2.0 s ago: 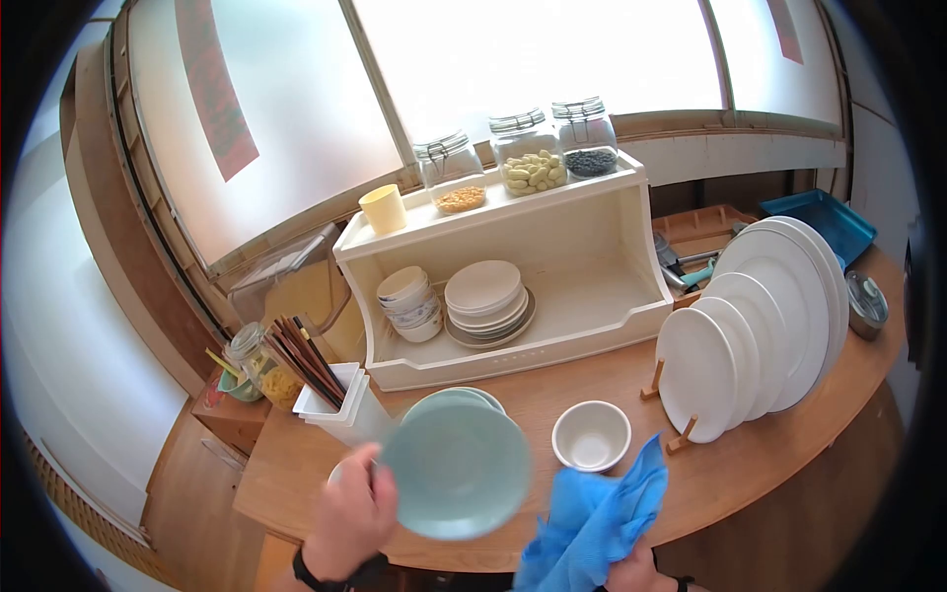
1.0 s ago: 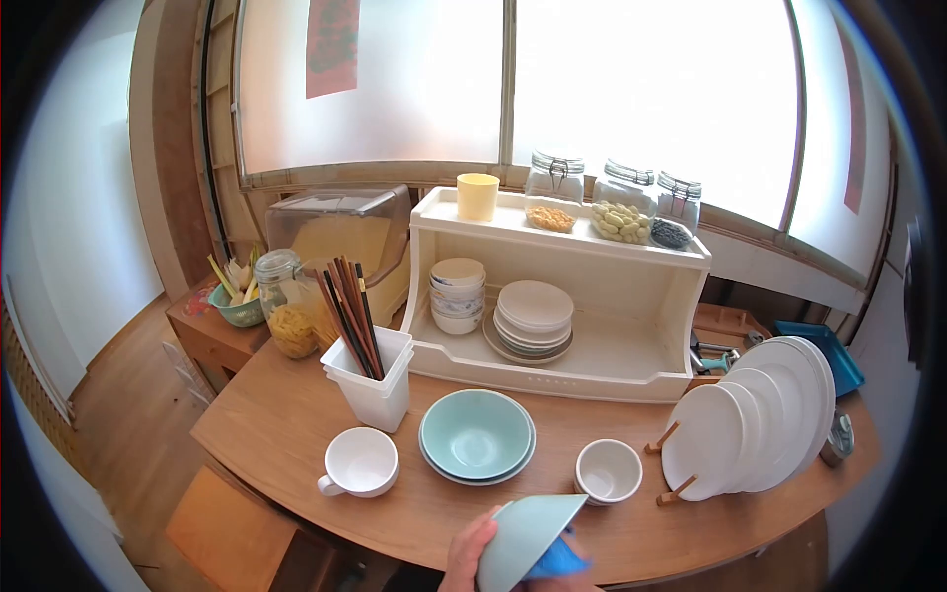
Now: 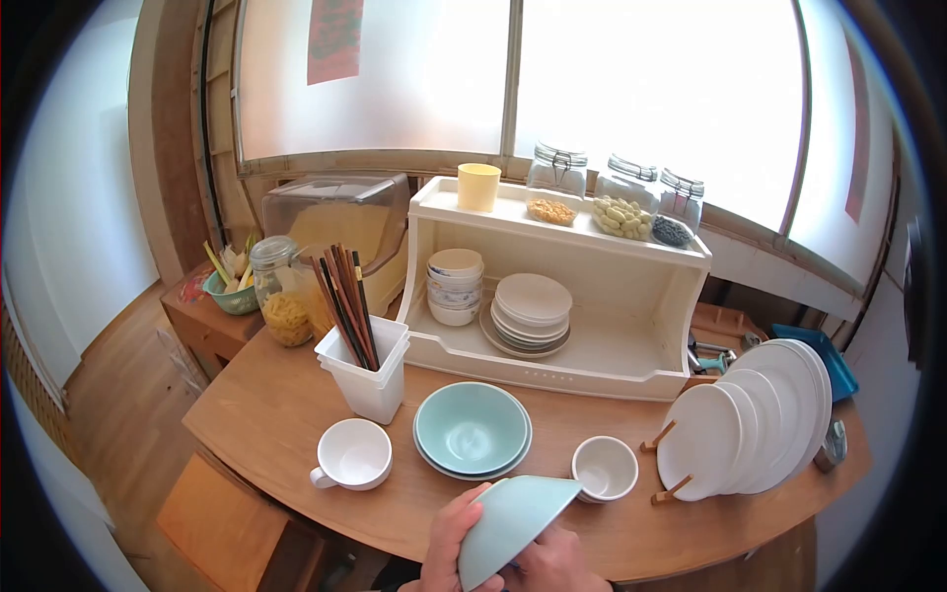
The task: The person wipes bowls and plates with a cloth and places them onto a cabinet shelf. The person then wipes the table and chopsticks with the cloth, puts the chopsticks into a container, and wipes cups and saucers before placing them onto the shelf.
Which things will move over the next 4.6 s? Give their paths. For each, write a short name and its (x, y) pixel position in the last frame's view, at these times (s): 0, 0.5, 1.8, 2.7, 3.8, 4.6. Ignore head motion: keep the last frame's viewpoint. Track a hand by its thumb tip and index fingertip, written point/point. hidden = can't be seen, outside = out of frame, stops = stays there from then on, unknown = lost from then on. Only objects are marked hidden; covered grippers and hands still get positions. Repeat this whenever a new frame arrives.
light teal bowl: (511, 524) (508, 519) (478, 570) (556, 563) (560, 566) (579, 578)
blue cloth: (565, 540) (569, 526) (534, 524) (602, 516) (624, 565) (629, 529)
left hand: (502, 584)/(477, 502) (495, 555)/(477, 490) (492, 563)/(495, 494) outside/(473, 563) outside/(541, 573) outside/(515, 566)
right hand: (509, 556)/(498, 526) (534, 549)/(539, 517) (553, 538)/(571, 482) (592, 555)/(601, 517) (602, 545)/(607, 523) (582, 538)/(585, 513)

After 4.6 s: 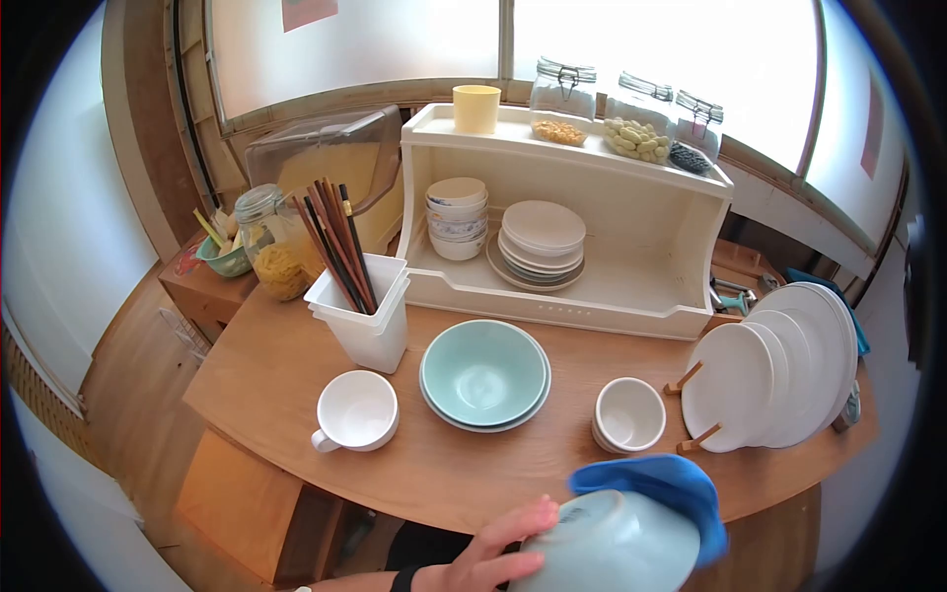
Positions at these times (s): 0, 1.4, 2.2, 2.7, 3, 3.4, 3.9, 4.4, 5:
light teal bowl: (610, 548) (462, 508) (421, 477) stops
light teal bowl: (484, 373) (484, 373) (484, 373) (484, 373) (484, 373) (484, 373) (498, 358) (583, 459) (660, 541)
blue cloth: (661, 488) (596, 513) (597, 523) (596, 524) (593, 528) (603, 527) (608, 527) (668, 488) (670, 477)
left hand: outside/(541, 546) (413, 509)/(426, 520) (376, 482)/(385, 485) (362, 469)/(365, 470) (385, 442)/(366, 417) (461, 360)/(437, 333) (469, 332)/(451, 315) (511, 458)/(513, 425) outside/(625, 586)
right hand: (611, 499)/(613, 469) (593, 541)/(585, 528) (593, 546)/(587, 529) (595, 549)/(590, 529) (595, 552)/(587, 533) (604, 554)/(594, 535) (610, 555)/(601, 534) (631, 528)/(622, 503) (652, 507)/(630, 490)

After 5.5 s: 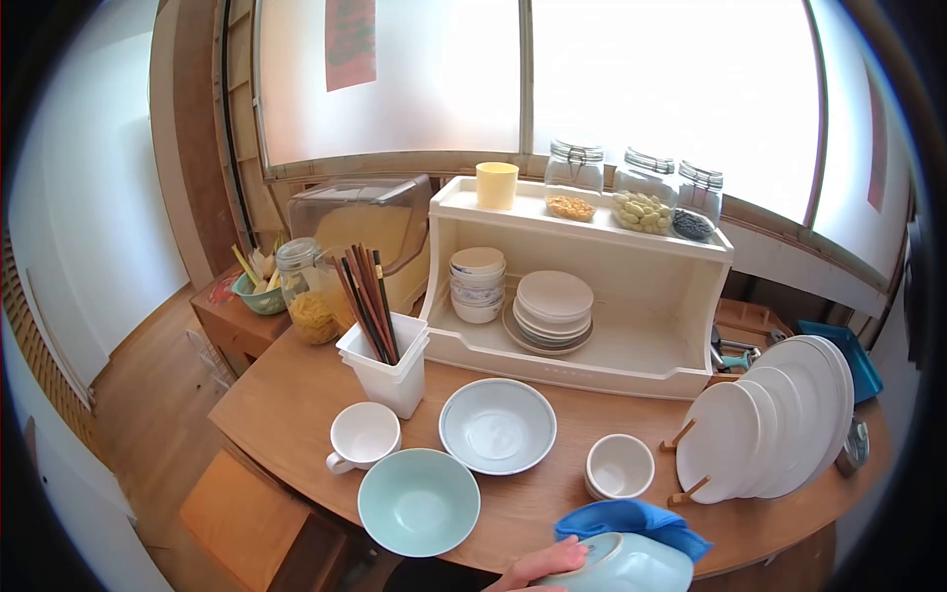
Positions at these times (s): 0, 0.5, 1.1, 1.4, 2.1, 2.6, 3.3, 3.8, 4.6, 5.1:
light teal bowl: (624, 567) (628, 566) (598, 575) (619, 578) (616, 581) (616, 585) (591, 572) (580, 566) (543, 527) (545, 512)
blue cloth: (633, 522) (648, 522) (638, 561) (629, 550) (673, 563) (679, 562) (626, 514) (614, 522) (507, 551) (494, 557)
left hand: outside outside/(571, 585) outside outside/(566, 591) outside outside outside/(527, 562) outside/(542, 536) (511, 562)/(505, 490) (490, 563)/(479, 474)
right hand: (624, 564)/(633, 543) (662, 420)/(659, 400) (625, 560)/(633, 542) (638, 556)/(638, 542) (636, 549)/(615, 544) (606, 541)/(586, 529) (583, 550)/(563, 523) (565, 568)/(567, 529) (516, 573)/(507, 545) (505, 574)/(499, 545)

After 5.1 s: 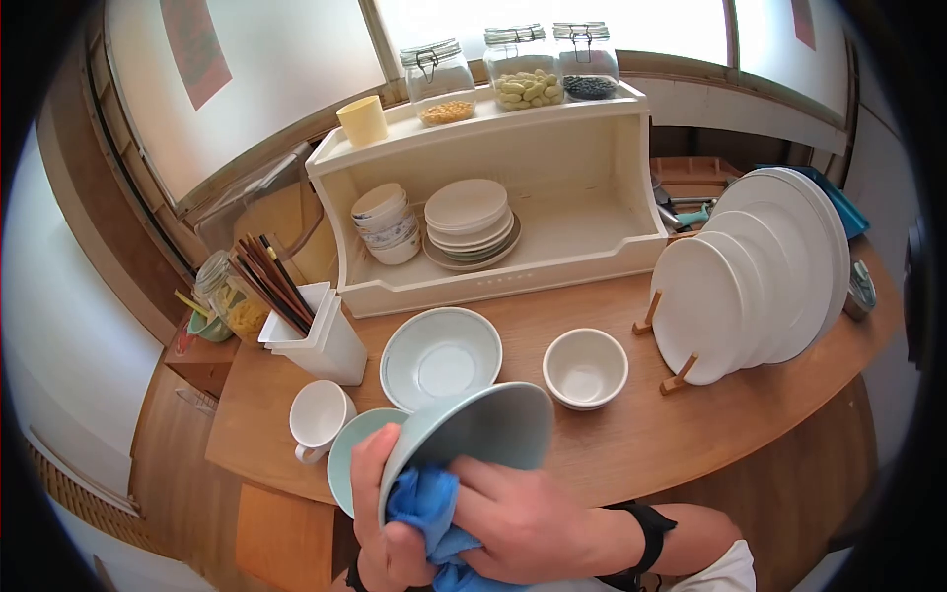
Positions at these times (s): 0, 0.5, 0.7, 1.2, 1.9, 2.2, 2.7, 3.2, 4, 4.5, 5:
light teal bowl: (468, 456) (455, 471) (451, 488) (502, 531) (368, 481) (340, 474) (370, 465) (374, 465) stops
blue cloth: (432, 518) (596, 442) (532, 454) (598, 472) (585, 483) (586, 450) (585, 459) (585, 459) (580, 468) stops
left hand: (394, 534)/(381, 429) (340, 490)/(393, 432) (394, 570)/(358, 473) (344, 513)/(425, 482) (309, 494)/(290, 454) (296, 482)/(299, 457) (327, 472)/(333, 449) (330, 464)/(332, 446) (323, 461)/(303, 432) (433, 349)/(411, 299) (412, 343)/(400, 325)
right hand: (456, 534)/(430, 505) (533, 509)/(511, 443) (513, 503)/(489, 457) (512, 496)/(507, 444) (557, 509)/(552, 471) (570, 482)/(571, 452) (573, 488)/(573, 458) (574, 489)/(573, 458) (572, 500)/(570, 469) (582, 496)/(576, 469) (589, 494)/(582, 465)

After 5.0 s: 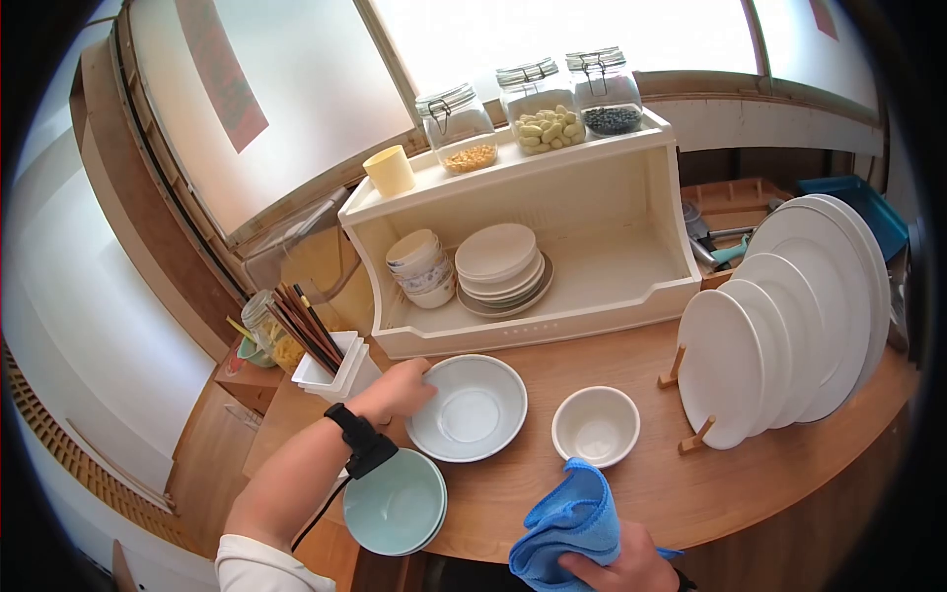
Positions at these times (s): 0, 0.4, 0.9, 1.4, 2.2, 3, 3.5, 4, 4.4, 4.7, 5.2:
white patterned shallow bowl: (468, 407) (456, 378) (472, 546) (443, 576) (435, 466) (468, 527) (488, 559) (436, 572) outside outside outside
blue cloth: (568, 530) (577, 525) (555, 483) (433, 474) (386, 515) (395, 533) (528, 487) (581, 544) (574, 498) (552, 518) (590, 533)
left hand: (434, 390)/(426, 371) (403, 366)/(400, 354) (411, 567)/(419, 498) (382, 554)/(405, 480) (353, 543)/(368, 470) (436, 568)/(444, 502) outside/(401, 534) outside/(365, 591) outside outside outside
right hand: (567, 556)/(567, 528) (573, 548)/(571, 522) (530, 539)/(521, 510) (463, 503)/(439, 472) (402, 517)/(377, 491) (437, 551)/(404, 508) (502, 543)/(519, 491) (502, 542)/(519, 489) (484, 542)/(493, 492) (493, 552)/(500, 504) (491, 559)/(491, 517)

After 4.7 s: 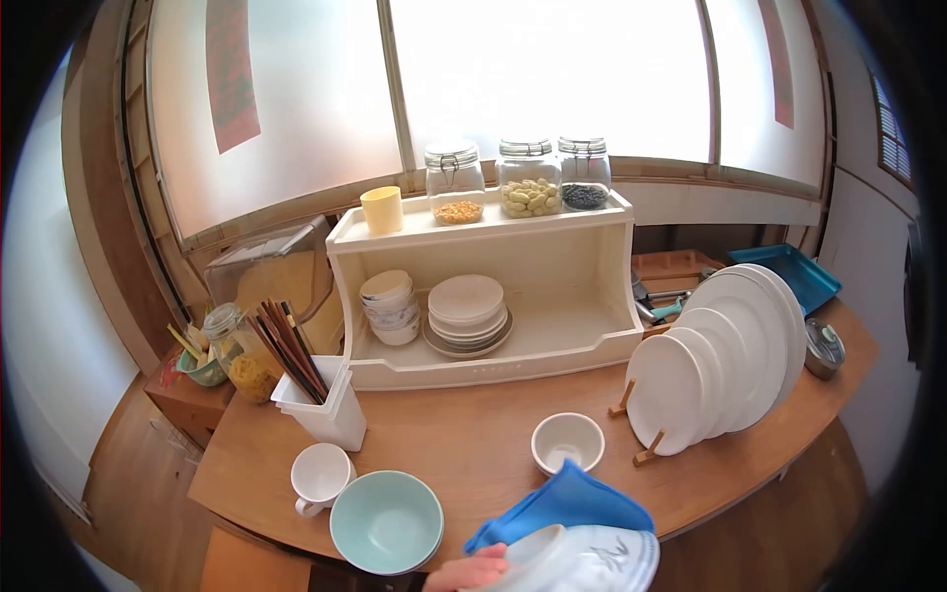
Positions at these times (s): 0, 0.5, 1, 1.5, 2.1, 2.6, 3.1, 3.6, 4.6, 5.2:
light teal bowl: hidden hidden hidden hidden hidden hidden hidden (431, 541) hidden (470, 454)
light teal bowl: (386, 521) (386, 521) (386, 521) (386, 521) (386, 521) (386, 521) (386, 521) (386, 521) (450, 402) (459, 412)
white patterned shallow bowl: (574, 562) (555, 566) (552, 562) (511, 523) (452, 400) (458, 419) (467, 435) stops
blue cloth: (562, 506) (595, 514) (609, 495) (589, 573) (598, 549) (617, 534) (590, 534) (584, 528) stops
left hand: outside outside/(475, 585) outside/(478, 587) (449, 532)/(457, 486) (410, 402)/(415, 406) (422, 422)/(421, 439) (394, 432)/(386, 427) (329, 532)/(329, 527) (417, 414)/(413, 406) (431, 422)/(426, 422)
right hand: (518, 543)/(512, 504) (513, 553)/(499, 520) (483, 572)/(466, 548) (513, 576)/(495, 556) (563, 567)/(565, 521) (587, 551)/(579, 527) (582, 539)/(580, 518) (578, 552)/(580, 524) (587, 549)/(591, 524) (588, 549)/(592, 523)

